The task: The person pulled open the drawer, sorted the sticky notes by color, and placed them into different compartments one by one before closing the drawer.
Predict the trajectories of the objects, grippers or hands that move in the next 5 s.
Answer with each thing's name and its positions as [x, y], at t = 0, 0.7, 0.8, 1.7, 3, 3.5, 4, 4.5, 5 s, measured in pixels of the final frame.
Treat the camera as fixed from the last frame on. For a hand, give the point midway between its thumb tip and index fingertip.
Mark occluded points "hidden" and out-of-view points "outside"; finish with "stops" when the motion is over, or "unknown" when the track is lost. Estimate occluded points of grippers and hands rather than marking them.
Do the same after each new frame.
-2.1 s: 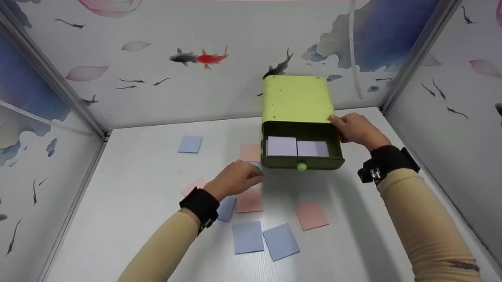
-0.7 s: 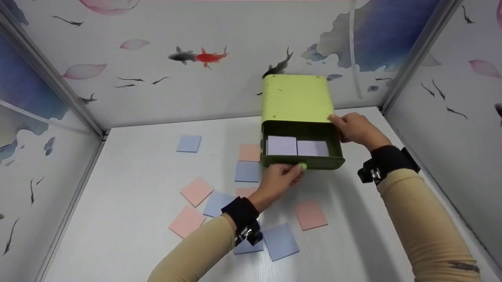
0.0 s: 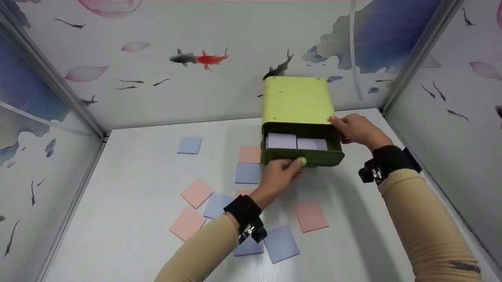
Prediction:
green drawer with purple notes: [302, 148] [300, 140] [300, 139] [300, 134] [297, 129] stops
left hand: [306, 165] [304, 152] [305, 151] [304, 141] [302, 137] [292, 140] [298, 155] [298, 155] [299, 160]

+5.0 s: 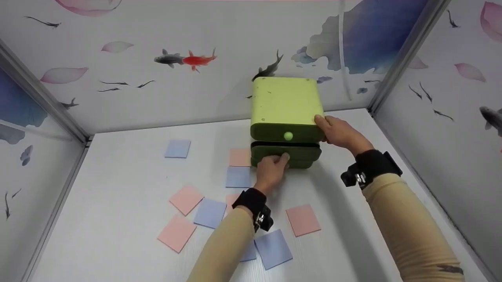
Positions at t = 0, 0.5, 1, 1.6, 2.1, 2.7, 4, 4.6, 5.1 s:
green drawer with round knob: [286, 152] [287, 156] [286, 161] [286, 168] stops
left hand: [291, 162] [291, 170] [293, 178] [291, 190] [291, 194] [286, 199] [208, 185] [195, 198] [193, 194]

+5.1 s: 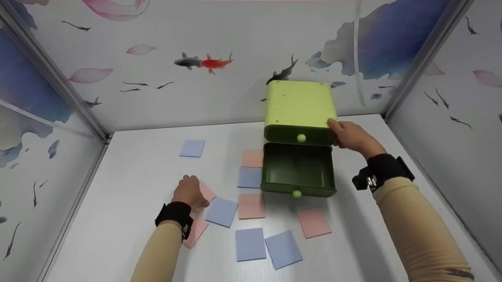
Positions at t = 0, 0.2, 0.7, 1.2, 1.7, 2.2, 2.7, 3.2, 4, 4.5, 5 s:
pink sticky note pad: [204, 193] [204, 194] [203, 194] [200, 193] [199, 190] [200, 185] [208, 179] [221, 175] [254, 166] [272, 164] [281, 166]
left hand: [206, 192] [206, 192] [204, 191] [202, 179] [202, 174] [205, 170] [215, 164] [230, 159] [262, 152] [279, 149] [290, 152]

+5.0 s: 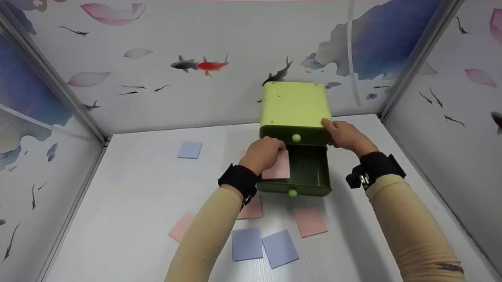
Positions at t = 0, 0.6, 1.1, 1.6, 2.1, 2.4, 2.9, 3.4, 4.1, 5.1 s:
left hand: [285, 152] [286, 161] [283, 166] [282, 167] [281, 165] [282, 162] [258, 160] [243, 166] [256, 167] [251, 165]

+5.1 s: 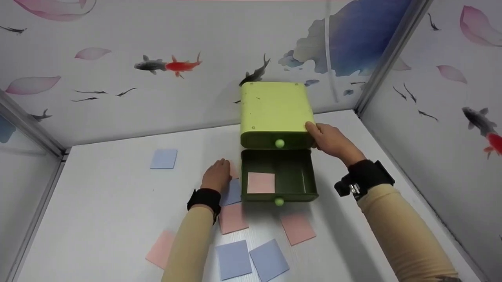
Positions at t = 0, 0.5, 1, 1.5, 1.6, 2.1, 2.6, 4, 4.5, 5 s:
pink sticky note pad: [233, 168] [230, 172] [230, 173] [227, 179] [227, 179] [224, 176] [224, 173] [262, 176] stops
left hand: [233, 171] [232, 171] [232, 171] [228, 168] [227, 167] [226, 164] [229, 158] [269, 159] [273, 165] [268, 167]

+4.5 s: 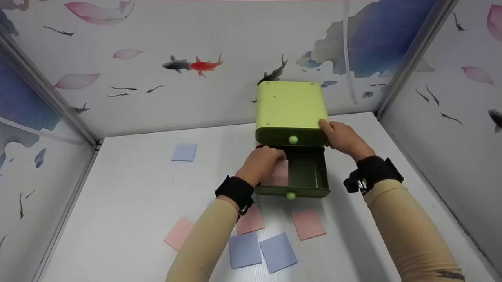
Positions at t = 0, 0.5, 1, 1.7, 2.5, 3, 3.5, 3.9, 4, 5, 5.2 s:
left hand: [286, 161] [281, 163] [280, 167] [279, 166] [277, 164] [264, 163] [246, 174] [241, 195] [244, 200] [264, 220] [261, 219]

